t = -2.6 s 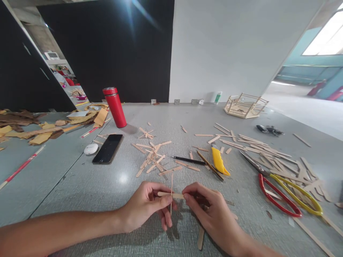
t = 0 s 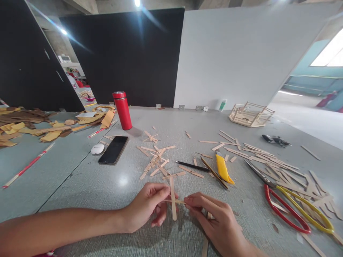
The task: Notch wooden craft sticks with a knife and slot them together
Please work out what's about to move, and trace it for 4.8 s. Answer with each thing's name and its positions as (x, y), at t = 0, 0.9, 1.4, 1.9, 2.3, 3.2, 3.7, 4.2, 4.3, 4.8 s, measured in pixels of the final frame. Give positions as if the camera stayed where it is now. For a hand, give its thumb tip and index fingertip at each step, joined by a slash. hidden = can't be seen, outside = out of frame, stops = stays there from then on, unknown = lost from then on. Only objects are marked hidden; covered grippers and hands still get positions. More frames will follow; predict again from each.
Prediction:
notched wooden craft stick: (173, 198) (177, 205) (177, 198) (174, 188) (174, 192) (177, 203) (177, 203) (177, 202) (177, 203) (172, 195)
notched wooden craft stick: (175, 202) (181, 186) (185, 185) (188, 184) (186, 190) (181, 201) (179, 200) (178, 200) (178, 200) (174, 201)
left hand: (173, 188)/(176, 202) (180, 222)/(180, 197) (176, 200)/(179, 198) (171, 188)/(177, 190) (173, 193)/(178, 194) (179, 207)/(170, 203) (182, 212)/(172, 205) (181, 208)/(174, 203) (181, 207)/(174, 203) (180, 202)/(172, 196)
right hand: (190, 205)/(186, 210) (197, 198)/(195, 203) (190, 198)/(195, 206) (192, 198)/(196, 208) (188, 206)/(186, 202) (175, 222)/(179, 221) (175, 218)/(172, 218) (171, 224)/(172, 220) (171, 223)/(173, 221) (185, 196)/(185, 206)

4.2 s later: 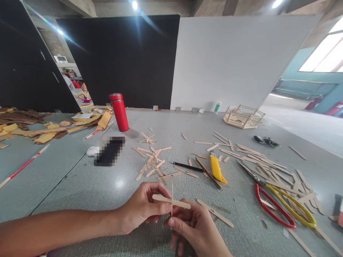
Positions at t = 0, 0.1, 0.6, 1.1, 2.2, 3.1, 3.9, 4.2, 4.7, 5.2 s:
notched wooden craft stick: (171, 201) (172, 202) (167, 195) (175, 187) (185, 181) (186, 193) (179, 185) (179, 187) (179, 188) (176, 189)
notched wooden craft stick: (172, 198) (172, 199) (168, 200) (166, 184) (169, 192) (169, 190) (165, 177) (165, 178) (164, 180) (167, 184)
left hand: (175, 206)/(168, 202) (175, 206)/(169, 202) (173, 201)/(167, 196) (169, 192)/(167, 184) (163, 188)/(166, 193) (164, 188)/(165, 191) (164, 181)/(159, 183) (165, 182)/(159, 184) (168, 187)/(159, 188) (170, 194)/(162, 189)
right hand: (165, 222)/(166, 219) (165, 221)/(167, 219) (179, 195)/(179, 205) (186, 187)/(188, 196) (196, 182)/(192, 183) (195, 195)/(191, 196) (194, 195)/(192, 196) (192, 196)/(191, 198) (193, 197)/(192, 200) (191, 198)/(188, 200)

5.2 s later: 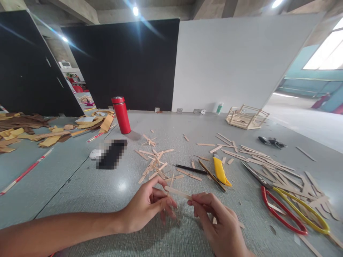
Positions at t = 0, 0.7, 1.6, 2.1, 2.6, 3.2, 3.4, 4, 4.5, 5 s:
notched wooden craft stick: (178, 193) (181, 195) (186, 200) (185, 207) (176, 226) (176, 219) (175, 213) (175, 200) (169, 197) (169, 196)
notched wooden craft stick: (170, 187) hidden (178, 216) (179, 220) (179, 217) (176, 208) (181, 207) (175, 199) (168, 193) (172, 190)
left hand: (173, 198)/(165, 192) (175, 198)/(169, 201) (175, 207)/(169, 212) (176, 212)/(170, 216) (177, 210)/(171, 214) (176, 205)/(172, 205) (176, 205)/(172, 194) (180, 230)/(179, 206) (175, 203)/(165, 187) (174, 200)/(170, 193)
right hand: (195, 202)/(191, 204) (197, 200)/(193, 200) (197, 184)/(194, 194) (193, 189)/(192, 201) (183, 200)/(179, 204) (178, 203)/(181, 215) (179, 197)/(182, 210) (181, 196)/(183, 205) (177, 199)/(180, 212) (177, 198)/(180, 209)

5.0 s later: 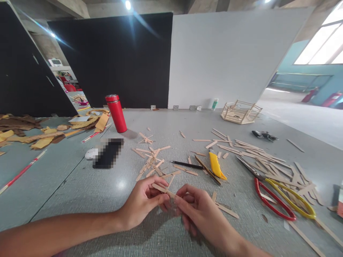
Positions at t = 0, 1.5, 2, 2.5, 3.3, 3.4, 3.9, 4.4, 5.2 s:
notched wooden craft stick: (167, 191) (161, 190) (162, 189) (161, 186) (160, 186) (160, 185) (159, 185) (156, 183) (162, 176)
notched wooden craft stick: (169, 186) (164, 187) (163, 191) (165, 191) (158, 189) (158, 188) (155, 181) (154, 183) (160, 190)
wooden craft stick: (185, 170) (185, 170) (186, 170) (187, 170) (181, 172) (180, 171) (175, 167) (176, 172) (186, 155)
left hand: (171, 196)/(167, 188) (171, 213)/(166, 187) (172, 221)/(168, 192) (167, 226)/(170, 192) (163, 191)/(173, 187) (162, 191)/(169, 188) (163, 189)/(163, 178) (157, 184)/(157, 174) (161, 189)/(153, 188)

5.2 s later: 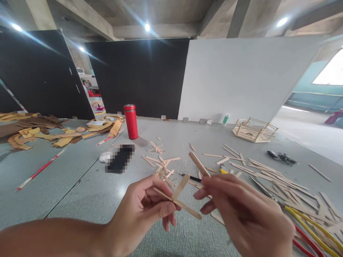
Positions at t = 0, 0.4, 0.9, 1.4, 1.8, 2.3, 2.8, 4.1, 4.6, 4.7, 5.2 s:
notched wooden craft stick: (180, 189) (183, 211) (185, 207) (187, 203) (185, 198) (184, 200) (184, 199) (191, 215) (186, 202) (185, 201) (184, 193)
notched wooden craft stick: (178, 203) (185, 221) (187, 229) (182, 216) (179, 210) (177, 210) (177, 209) (187, 228) (182, 214) (182, 212) (178, 205)
wooden craft stick: (204, 171) (202, 195) (188, 218) (194, 189) (195, 185) (195, 188) (200, 185) (225, 232) (203, 199) (201, 197) (204, 173)
left hand: (179, 203)/(170, 201) (188, 222)/(176, 215) (187, 222)/(176, 217) (184, 214)/(173, 208) (182, 211)/(170, 209) (179, 211)/(170, 211) (180, 213)/(171, 211) (186, 223)/(178, 219) (183, 213)/(175, 211) (181, 210)/(174, 209) (178, 202)/(171, 202)
right hand: (210, 191)/(202, 185) (201, 183)/(204, 199) (185, 208)/(192, 216) (204, 189)/(202, 192) (201, 197)/(206, 200) (211, 201)/(206, 205) (218, 193)/(218, 199) (213, 217)/(198, 206) (202, 195)/(199, 189) (200, 194)/(198, 191) (204, 186)/(208, 190)

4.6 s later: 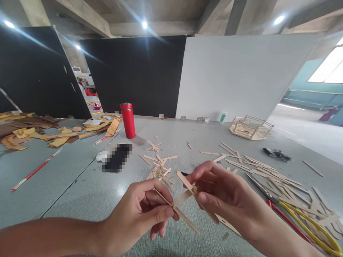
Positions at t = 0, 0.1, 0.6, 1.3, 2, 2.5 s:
notched wooden craft stick: (181, 199) (180, 198) (178, 191) (180, 194) (179, 197) (179, 200)
notched wooden craft stick: (177, 211) (176, 209) (173, 202) (173, 206) (171, 207) (172, 212)
wooden craft stick: (197, 196) (195, 193) (198, 169) (196, 182) (188, 183) (184, 180)
left hand: (177, 210)/(169, 208) (176, 207)/(169, 206) (173, 199)/(166, 199) (175, 205)/(167, 206) (172, 207)/(166, 208) (173, 212)/(166, 214)
right hand: (196, 192)/(193, 186) (194, 191)/(193, 187) (198, 183)/(202, 187) (199, 178)/(193, 184) (197, 193)/(190, 192) (210, 212)/(193, 184)

